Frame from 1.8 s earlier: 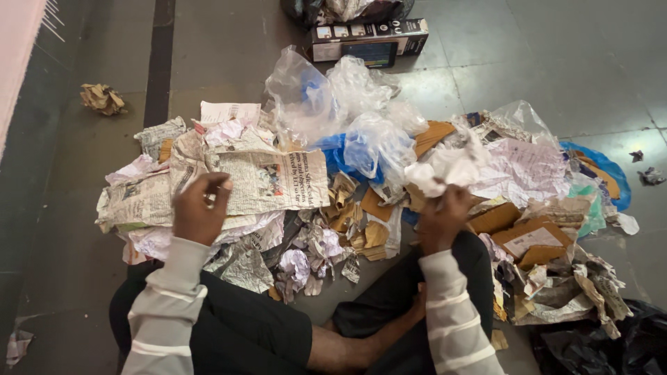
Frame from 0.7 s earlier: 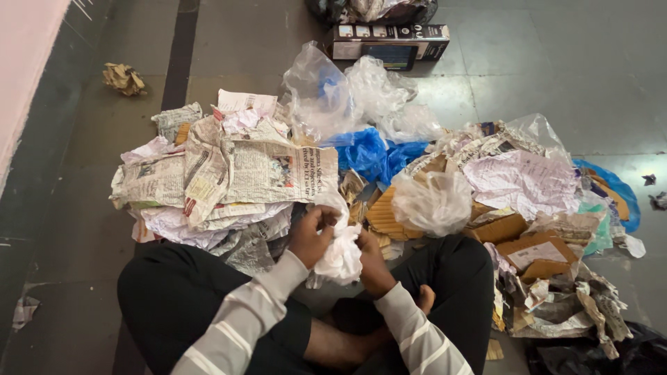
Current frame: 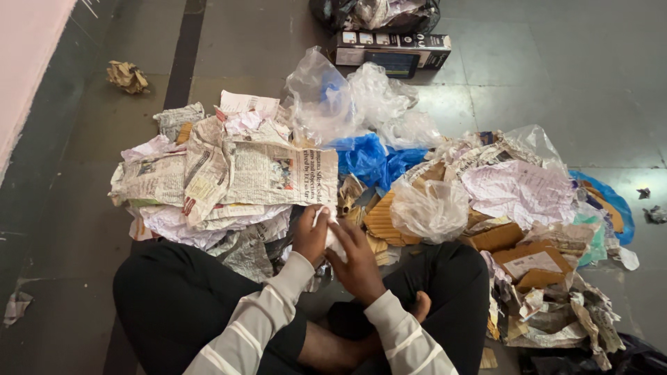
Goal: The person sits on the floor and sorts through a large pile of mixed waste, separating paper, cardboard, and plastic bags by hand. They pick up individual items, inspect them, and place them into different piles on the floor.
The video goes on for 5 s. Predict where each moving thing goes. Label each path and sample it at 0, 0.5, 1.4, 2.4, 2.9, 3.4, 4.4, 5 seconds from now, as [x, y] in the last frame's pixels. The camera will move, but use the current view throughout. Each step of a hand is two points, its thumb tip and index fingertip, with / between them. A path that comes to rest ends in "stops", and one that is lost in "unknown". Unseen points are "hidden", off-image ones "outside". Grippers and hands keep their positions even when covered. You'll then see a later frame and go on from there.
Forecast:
white plastic bag: [331, 235] [361, 229] [314, 116] [309, 114] stops
clear plastic bag: [429, 208] [429, 208] [433, 205] [347, 235] [341, 234] [335, 228] [331, 205] [339, 104]
left hand: [324, 209]/[328, 211] [358, 239]/[359, 212] [319, 129]/[296, 111] [343, 239]/[342, 222] [338, 241]/[339, 224] [329, 238]/[327, 226] [321, 211]/[326, 193] [342, 115]/[333, 92]
right hand: [329, 253]/[334, 227] [373, 227]/[367, 224] [392, 211]/[382, 209] [352, 249]/[369, 224] [343, 254]/[347, 232] [348, 254]/[353, 222] [366, 225]/[347, 223] [369, 223]/[352, 219]

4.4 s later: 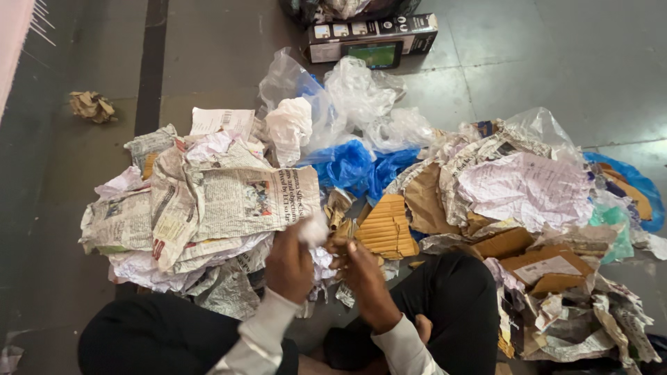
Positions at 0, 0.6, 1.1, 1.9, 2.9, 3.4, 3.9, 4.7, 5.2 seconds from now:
clear plastic bag: [313, 230] [316, 114] [323, 120] [314, 129] stops
triangular corrugated cardboard piece: [387, 228] [387, 228] [387, 228] [395, 230] [407, 228] [366, 232] [313, 259] [304, 246] [310, 242]
large newspaper sheet with headline: [258, 200] [258, 200] [258, 200] [258, 200] [258, 200] [258, 200] [267, 195] [275, 197] [279, 202]
bunch of brown cardboard scraps: [344, 221] [344, 221] [344, 221] [344, 221] [344, 221] [334, 242] [301, 271] [296, 281] [304, 291]
crumpled newspaper scrap: hidden hidden hidden hidden hidden [365, 244] [365, 244] [311, 247] [313, 250]
small crumpled pale pink paper scrap: hidden hidden hidden hidden [187, 196] [180, 216] [190, 222] [197, 219] [206, 225]
long folded newspaper strip: [175, 208] [175, 208] [175, 208] [175, 208] [175, 208] [175, 208] [188, 246] [194, 247] [204, 252]
left hand: [304, 237]/[307, 217] [321, 126]/[308, 102] [322, 129]/[304, 99] [332, 269]/[342, 254] [179, 207]/[172, 168] [168, 173]/[145, 164] [195, 186]/[161, 172] [199, 186]/[163, 174] [210, 194]/[168, 180]
right hand: [355, 246]/[335, 244] [358, 244]/[341, 239] [361, 238]/[368, 227] [363, 263]/[368, 237] [410, 241]/[426, 224] [349, 270]/[368, 240] [318, 285]/[320, 251] [306, 266]/[311, 232] [323, 261]/[324, 247]

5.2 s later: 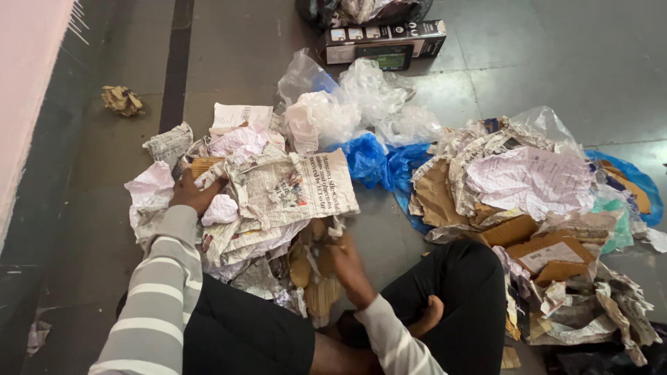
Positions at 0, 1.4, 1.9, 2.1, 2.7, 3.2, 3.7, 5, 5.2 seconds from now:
triangular corrugated cardboard piece: [321, 229] [385, 209] [316, 237] [321, 233] [377, 226] [229, 213] [244, 219] [254, 237] [254, 237]
large wrinkled pale pink paper sheet: [529, 181] [529, 181] [529, 181] [529, 181] [529, 181] [529, 181] [529, 181] [302, 213] [279, 184]
bunch of brown cardboard scraps: [315, 276] [318, 289] [311, 287] [315, 289] [324, 302] stops
crumpled newspaper scrap: [333, 226] [338, 243] [302, 255] [295, 260] [313, 264] stops
small crumpled pale pink paper scrap: [220, 210] [225, 213] [223, 220] [234, 223] [230, 220] [230, 220] hidden hidden hidden
long folded newspaper strip: [220, 235] [224, 197] [221, 199] [230, 200] [212, 261] [212, 261] [212, 261] hidden hidden
left hand: [226, 180]/[184, 167] [167, 157]/[144, 161] [182, 162]/[183, 174] [183, 162]/[191, 174] [146, 143]/[144, 155] [192, 163]/[191, 162] [238, 197]/[201, 157] [287, 221]/[283, 191] [251, 193]/[253, 180]
right hand: [334, 247]/[334, 234] [394, 229]/[399, 204] [324, 248]/[324, 220] [323, 241]/[328, 216] [385, 239]/[393, 222] [263, 259]/[257, 222] [418, 203]/[423, 190] [297, 296]/[286, 275] [324, 258]/[322, 235]

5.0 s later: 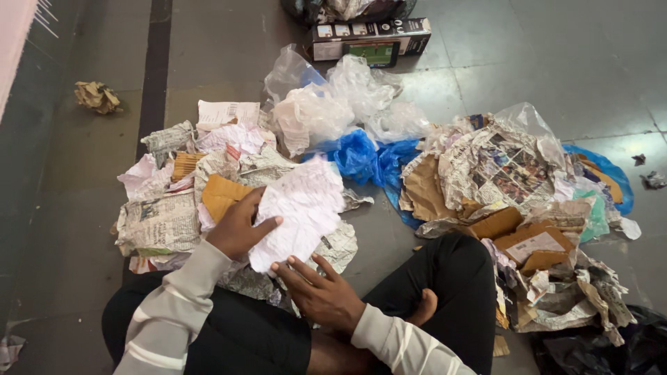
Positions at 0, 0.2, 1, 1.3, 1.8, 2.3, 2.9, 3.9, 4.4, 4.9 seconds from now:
large wrinkled pale pink paper sheet: [298, 211] [276, 182] [225, 194] [222, 191] [222, 191] hidden hidden hidden hidden hidden
newspaper piece with colour photos: [496, 169] [496, 169] [491, 166] [437, 165] [311, 223] [218, 166] [239, 176] stops
torn rectangular cardboard piece: hidden hidden hidden [478, 178] [478, 178] [473, 178] [482, 170] [325, 192] [265, 180] [205, 167]
left hand: [282, 219]/[278, 189] [246, 191]/[246, 178] [179, 179]/[163, 171] [243, 199]/[241, 183] [289, 230]/[295, 186] [169, 193]/[145, 156] [171, 176]/[152, 165] [262, 203]/[259, 180] [236, 190]/[223, 162] [202, 185]/[185, 169]
right hand: [292, 294]/[281, 274] [319, 255]/[317, 232] [417, 195]/[437, 178] [376, 219]/[396, 197] [288, 312]/[279, 294] [428, 188]/[438, 174] [425, 191]/[448, 177] [331, 253]/[341, 227] [311, 274]/[311, 255] [413, 194]/[421, 180]

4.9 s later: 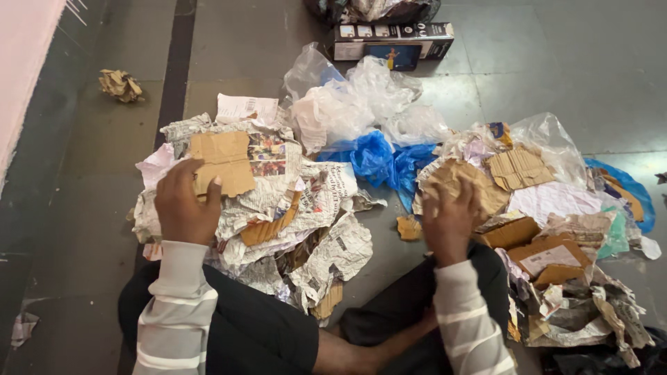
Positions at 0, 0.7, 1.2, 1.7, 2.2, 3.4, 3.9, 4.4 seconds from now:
roundish wrinkled brown paper: [464, 185] [461, 185] [463, 188] [465, 185] [462, 185] [317, 241] [227, 174] [227, 166]
left hand: [216, 180]/[200, 163] [222, 178]/[214, 169] [225, 180]/[219, 169] [225, 182]/[221, 172] [228, 181]/[223, 172] [310, 236]/[310, 198] [212, 183]/[186, 163] [214, 190]/[199, 177]
right hand: [426, 198]/[435, 184] [422, 220]/[426, 204] [419, 209]/[426, 192] [436, 199]/[439, 190] [444, 207]/[461, 178] [349, 248]/[335, 239] [454, 183]/[466, 172] [471, 186]/[503, 173]

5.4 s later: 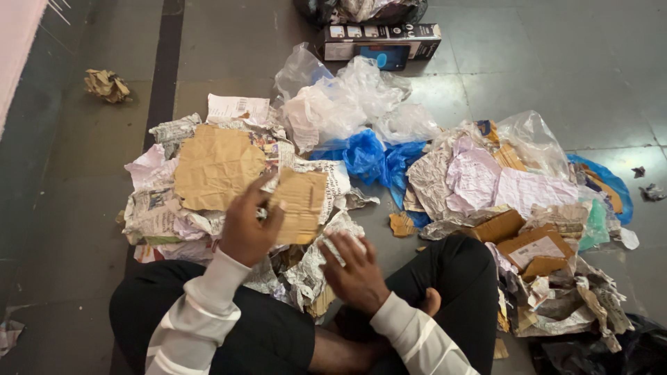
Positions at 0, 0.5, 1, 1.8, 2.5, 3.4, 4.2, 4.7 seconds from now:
small ribbed cardboard piece: [296, 206] [216, 174] [231, 179] stops
small pale pink handwritten paper: [472, 175] [472, 175] [471, 163] [447, 169] [355, 186] [338, 205] [338, 202] [328, 203]
left hand: [281, 207]/[272, 173] [195, 178]/[167, 157] [237, 187]/[231, 170] [262, 222]/[260, 195] [311, 215]/[298, 187] [318, 214]/[306, 207] [315, 206]/[305, 191] [307, 198]/[293, 188]
right hand: [321, 267]/[320, 242] [425, 196]/[435, 183] [428, 185]/[450, 170] [433, 185]/[443, 177] [363, 229]/[352, 221] [363, 227]/[353, 224] [357, 238]/[347, 223] [356, 246]/[349, 218]

